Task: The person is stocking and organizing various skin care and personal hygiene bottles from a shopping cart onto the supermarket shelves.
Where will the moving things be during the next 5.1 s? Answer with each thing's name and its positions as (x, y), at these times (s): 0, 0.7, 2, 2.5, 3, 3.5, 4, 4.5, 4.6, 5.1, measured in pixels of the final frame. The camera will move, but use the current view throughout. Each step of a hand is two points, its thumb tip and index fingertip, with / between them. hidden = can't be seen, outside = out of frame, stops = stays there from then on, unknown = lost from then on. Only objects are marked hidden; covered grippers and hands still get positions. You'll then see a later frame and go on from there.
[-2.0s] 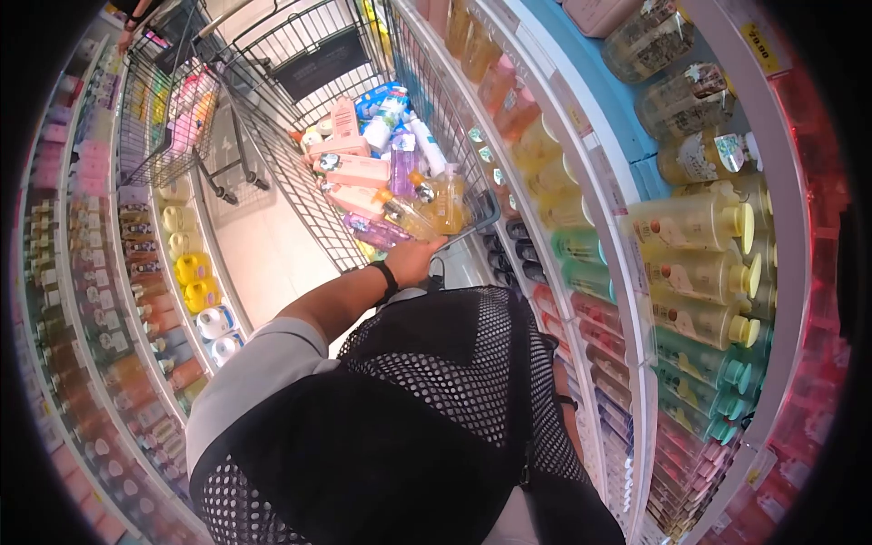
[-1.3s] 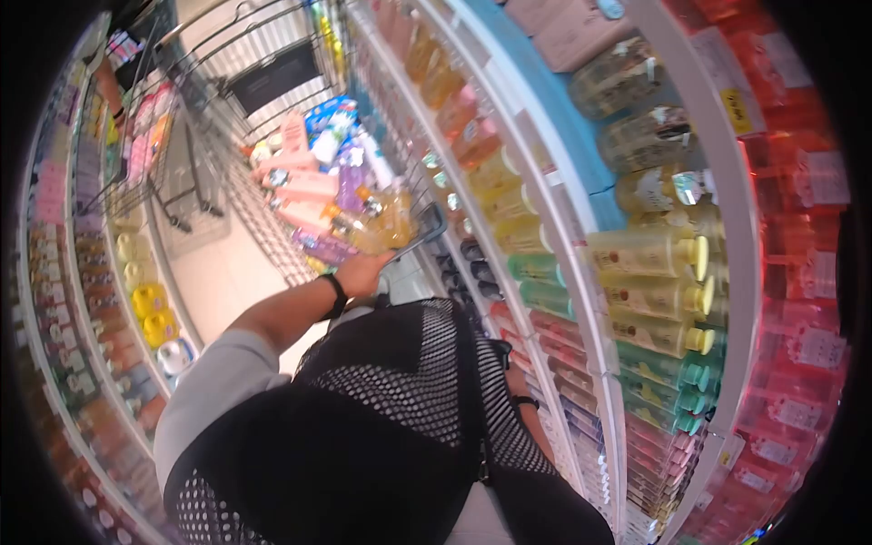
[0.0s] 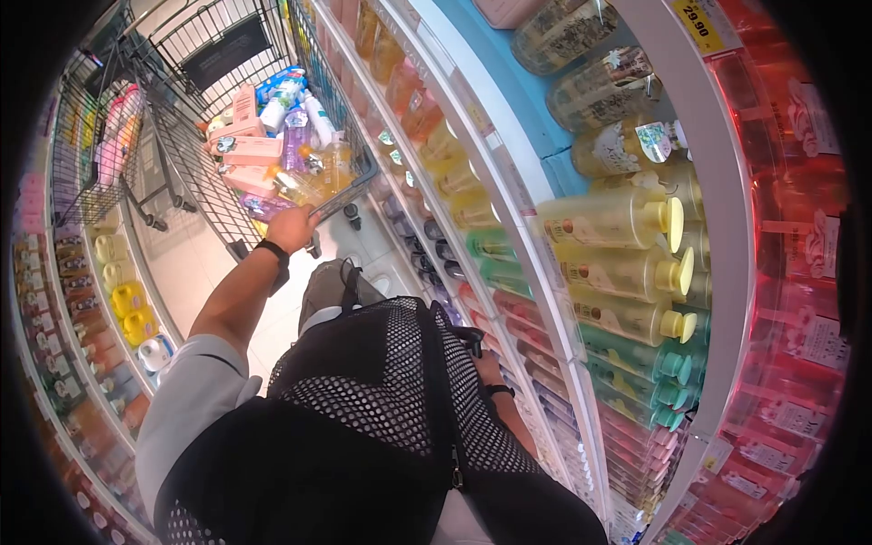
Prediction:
wire shopping cart: (262, 125) (254, 134) (249, 83) stops
yellow bottle with white pump: (335, 163) (335, 163) (334, 138) (307, 115) (429, 63) (578, 143) (567, 162) (568, 165) (571, 167) (581, 173)
black handheld barcode scanner: (469, 338) hidden hidden hidden (453, 300) (448, 356) stops
left hand: (318, 212)/(312, 209) (313, 212)/(306, 211) (347, 140)/(320, 131) (303, 102)/(304, 92) (415, 93)/(435, 27) (568, 165)/(606, 120) (557, 183)/(587, 129) (552, 185)/(582, 132) (554, 187)/(585, 132) (604, 156)/(604, 140)
right hand: (466, 351)/(473, 354) (472, 343)/(478, 349) (434, 307)/(440, 316) (429, 316)/(432, 322) (448, 314)/(452, 318) (440, 367)/(441, 372) stops

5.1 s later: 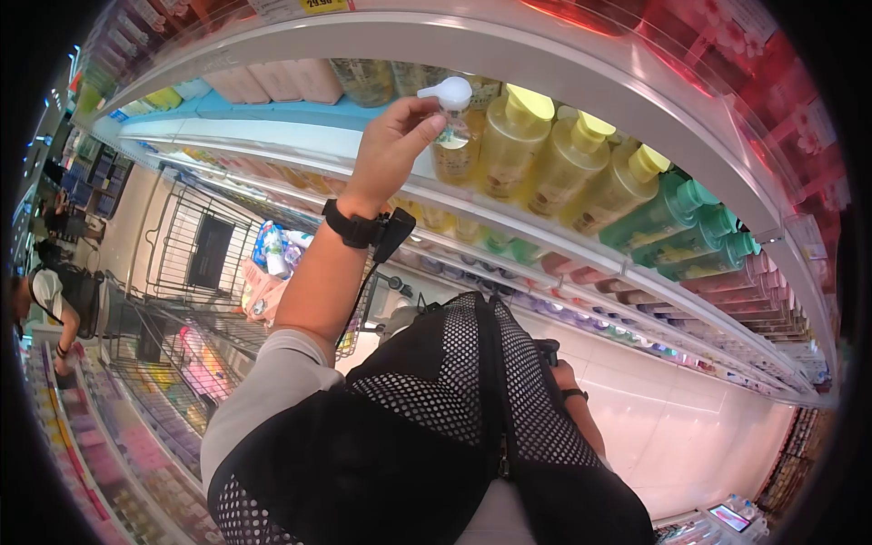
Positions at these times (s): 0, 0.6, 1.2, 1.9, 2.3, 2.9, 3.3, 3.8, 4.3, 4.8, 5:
left hand: (439, 117)/(439, 102) (451, 116)/(448, 100) (460, 126)/(447, 100) (451, 117)/(450, 99) (454, 119)/(452, 95) (448, 124)/(445, 91) (455, 162)/(433, 100) (452, 160)/(435, 104) (430, 168)/(404, 114) (307, 281)/(308, 278) (304, 307)/(306, 310)
right hand: (543, 363)/(549, 365) (544, 363)/(551, 366) (544, 363)/(550, 365) (543, 365)/(550, 368) (543, 367)/(549, 369) (542, 366)/(547, 368) (542, 365)/(547, 368) (540, 364)/(546, 367) (535, 348)/(541, 354) (522, 331)/(534, 337) (524, 325)/(535, 328)

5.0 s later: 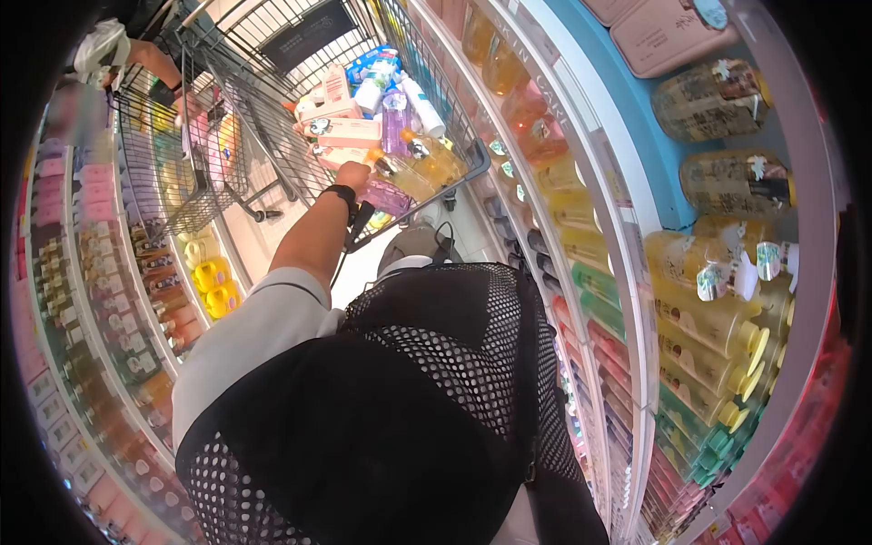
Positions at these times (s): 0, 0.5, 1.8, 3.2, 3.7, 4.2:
amber bottle with yellow pump: (407, 178) (409, 179) (410, 116) (696, 196) stops
left hand: (370, 166)/(369, 169) (402, 163)/(398, 175) (405, 108)/(394, 82) (699, 212)/(717, 144) (664, 151)/(668, 97) (401, 128)/(398, 134)
right hand: (534, 344)/(537, 350) (536, 335)/(538, 343) (530, 333)/(534, 335) (521, 363)/(522, 366) (513, 354)/(511, 358) (529, 344)/(528, 352)

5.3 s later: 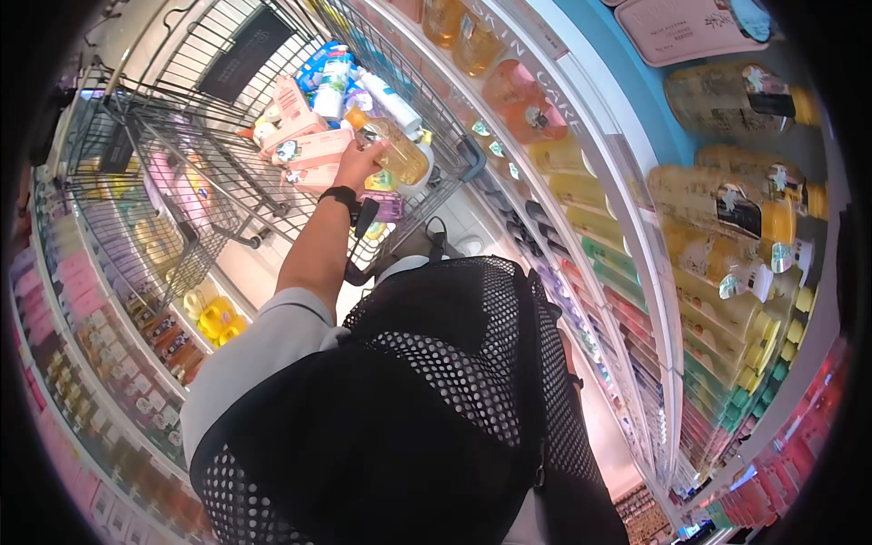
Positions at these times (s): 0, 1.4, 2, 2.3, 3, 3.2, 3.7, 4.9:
amber bottle with yellow pump: (392, 149) (673, 101) (669, 104) (674, 110) (658, 93) (656, 90) (652, 83) (639, 60)
left hand: (386, 137)/(377, 133) (686, 144)/(709, 89) (708, 143)/(717, 81) (710, 151)/(719, 87) (682, 165)/(688, 94) (682, 165)/(686, 108) (675, 165)/(691, 83) (667, 162)/(691, 78)

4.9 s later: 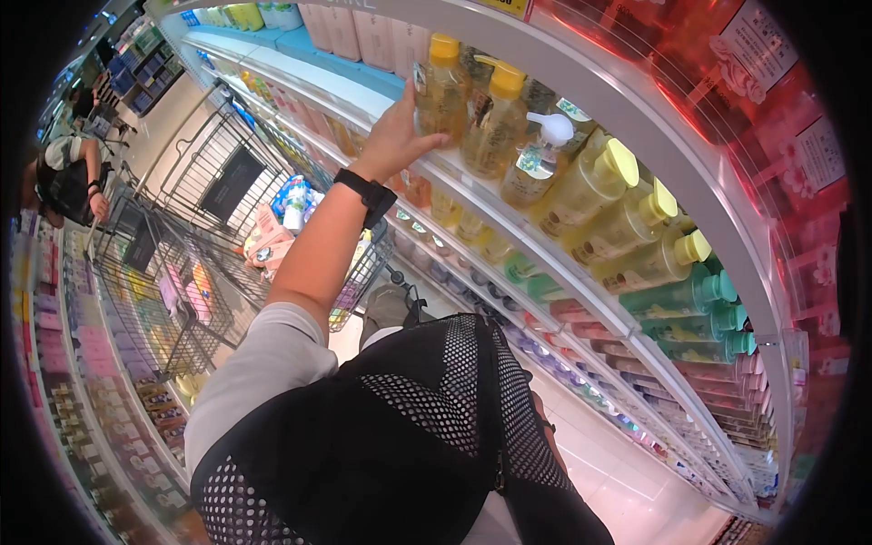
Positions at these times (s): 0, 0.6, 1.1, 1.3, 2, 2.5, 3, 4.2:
left hand: (443, 133)/(415, 73) (453, 121)/(398, 67) (482, 122)/(400, 56) (479, 130)/(402, 61) (471, 126)/(406, 68) (470, 139)/(421, 78) unknown
right hand: (513, 387)/(517, 398) (509, 392)/(513, 402) (512, 389)/(515, 398) (512, 388)/(515, 401) (513, 382)/(518, 393) (509, 387)/(515, 397) (506, 393)/(512, 402) (532, 436)/(544, 437)

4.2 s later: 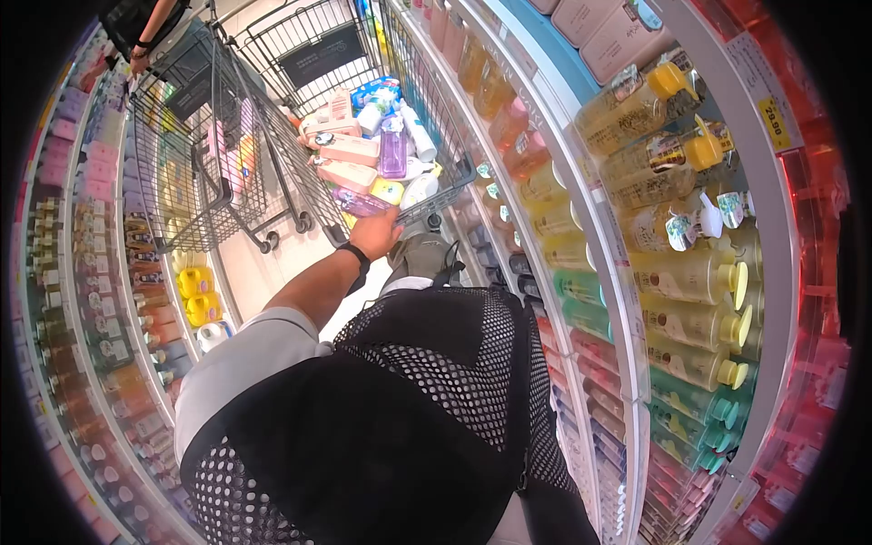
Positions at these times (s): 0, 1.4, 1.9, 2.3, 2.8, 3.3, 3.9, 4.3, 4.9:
wire shopping cart: (354, 125) (328, 76) (326, 57) (341, 49) (333, 48) (327, 43) stops
pink rectangular pump bottle: (339, 106) (339, 106) (339, 106) (339, 106) (339, 106) (339, 106) (331, 95) (336, 89) (371, 41)
left hand: (401, 226)/(395, 208) (377, 153)/(372, 154) (368, 131)/(364, 129) (368, 126)/(363, 126) (367, 124)/(360, 126) (335, 72)/(329, 71) (341, 70)/(314, 67) (332, 45)/(332, 52) outside
right hand: (494, 434)/(502, 439) (512, 339)/(515, 346) (498, 274)/(504, 278) (513, 287)/(521, 295) unknown

